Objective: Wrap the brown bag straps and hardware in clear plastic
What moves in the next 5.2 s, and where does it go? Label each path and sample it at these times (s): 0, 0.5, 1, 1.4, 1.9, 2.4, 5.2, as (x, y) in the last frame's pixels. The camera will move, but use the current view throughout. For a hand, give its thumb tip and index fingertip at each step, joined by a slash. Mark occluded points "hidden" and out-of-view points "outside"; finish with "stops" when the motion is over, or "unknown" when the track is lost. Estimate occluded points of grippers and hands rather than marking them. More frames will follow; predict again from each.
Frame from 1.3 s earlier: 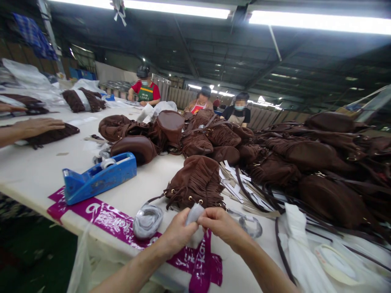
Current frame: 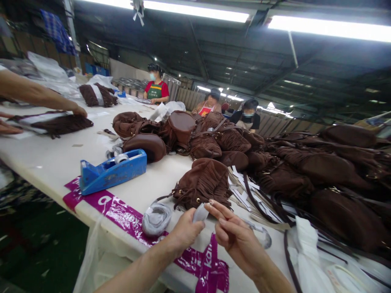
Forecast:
brown fringed bag: (203, 186) (204, 188) (204, 188) (205, 187) (204, 186) (204, 187) (131, 115)
left hand: (205, 226)/(206, 218) (209, 222)/(205, 221) (205, 214)/(200, 219) (207, 215)/(203, 219) (207, 215)/(202, 219) (206, 218)/(204, 219) (174, 106)/(174, 111)
right hand: (219, 221)/(213, 208) (209, 241)/(211, 218) (220, 233)/(216, 228) (214, 218)/(212, 217) (211, 216)/(207, 223) (199, 223)/(200, 221) unknown

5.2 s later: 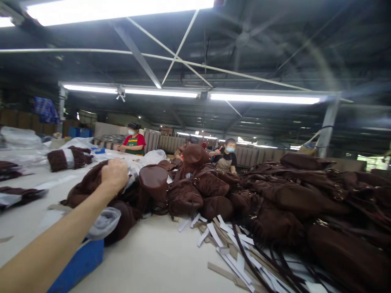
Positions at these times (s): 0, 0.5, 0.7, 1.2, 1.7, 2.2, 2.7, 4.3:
brown fringed bag: (153, 186) (153, 186) (153, 184) (211, 186) (198, 284) (193, 278) (183, 251) (184, 255)
left hand: (139, 170)/(139, 174) (170, 254)/(174, 251) (171, 254)/(175, 251) (164, 226)/(167, 231) outside/(154, 276) outside outside outside

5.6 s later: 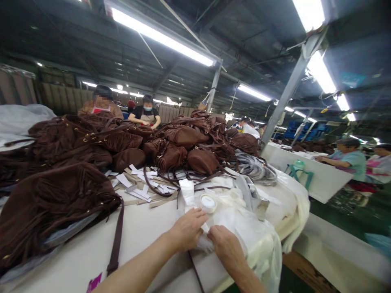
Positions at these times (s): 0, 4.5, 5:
clear plastic sleeve: (206, 230) outside outside
left hand: (200, 232)/(210, 223) outside outside

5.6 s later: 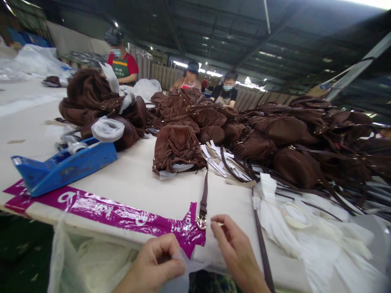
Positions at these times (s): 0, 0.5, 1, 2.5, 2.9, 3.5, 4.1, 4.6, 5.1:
clear plastic sleeve: (185, 269) (172, 253) (177, 235) (184, 237) (190, 235) (201, 230) (202, 231) (205, 221) (208, 202)
left hand: (188, 268)/(175, 269) (185, 241)/(176, 238) (189, 221)/(181, 221) (192, 217)/(184, 221) (199, 211)/(194, 221) (205, 210)/(204, 218) (208, 205)/(203, 202) (212, 195)/(204, 195) (207, 175)/(204, 181)
right hand: (211, 222)/(209, 224) (195, 196)/(197, 193) (202, 192)/(200, 189) (188, 200)/(198, 187) (195, 200)/(195, 200) (201, 194)/(205, 199) (209, 199)/(207, 207) (208, 205)/(211, 209) (210, 182)/(212, 186)

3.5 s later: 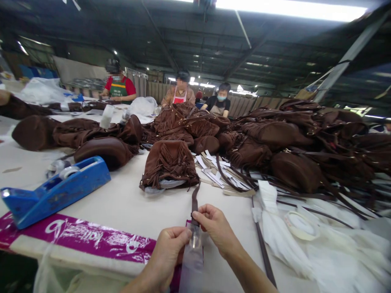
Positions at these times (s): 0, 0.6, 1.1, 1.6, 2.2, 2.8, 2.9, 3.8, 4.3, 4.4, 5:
brown fringed bag: (170, 166) (169, 166) (167, 165) (167, 167) (168, 169) (168, 164) (169, 166) (167, 168) (173, 169) (173, 169) (158, 158)
clear plastic sleeve: (194, 254) (196, 256) (199, 243) (203, 220) (204, 203) (211, 203) (215, 204) (215, 178) (210, 190) (207, 189) (182, 169)
left hand: (196, 230)/(198, 239) (200, 225)/(198, 220) (205, 212)/(199, 212) (201, 190)/(198, 196) (208, 201)/(206, 199) (210, 192)/(213, 192) (209, 191)/(211, 190) (219, 176)/(215, 186) (213, 192)/(215, 194) (211, 190)/(211, 191) (184, 172)/(185, 172)
right hand: (192, 212)/(198, 218) (200, 218)/(201, 226) (201, 224)/(205, 228) (204, 197)/(207, 201) (200, 174)/(204, 178) (214, 219)/(211, 225) (219, 218)/(214, 223) (215, 175)/(213, 179) (215, 194)/(205, 191) (211, 194)/(201, 185) (217, 173)/(210, 173)

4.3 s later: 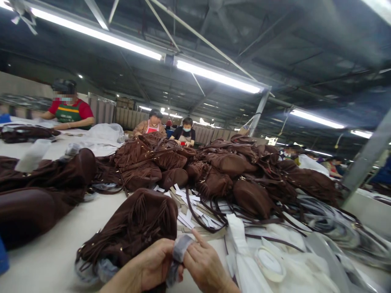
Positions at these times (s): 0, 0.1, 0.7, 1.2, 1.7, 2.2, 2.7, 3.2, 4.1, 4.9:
brown fringed bag: (131, 230) (131, 230) (111, 213) (113, 215) (113, 220) (121, 225) (121, 226) (123, 225) (116, 233) (107, 236)
clear plastic sleeve: (180, 251) (176, 250) (145, 223) (153, 232) (169, 249) (174, 261) (177, 287) (175, 289) outside outside
white and tan paper strip: hidden hidden hidden (184, 203) (192, 226) outside outside outside outside outside
left hand: (184, 254)/(187, 256) (181, 251)/(181, 253) (147, 228)/(149, 226) (148, 233)/(154, 232) (161, 250)/(172, 241) (171, 251)/(178, 241) (172, 282)/(188, 265) (170, 281)/(188, 246) outside outside
right hand: (186, 257)/(175, 253) (181, 258)/(169, 244) (188, 218)/(181, 218) (180, 201)/(182, 204) (196, 230)/(197, 234) (205, 271)/(202, 266) (182, 289)/(187, 275) (179, 275)/(174, 258) outside/(149, 270) outside

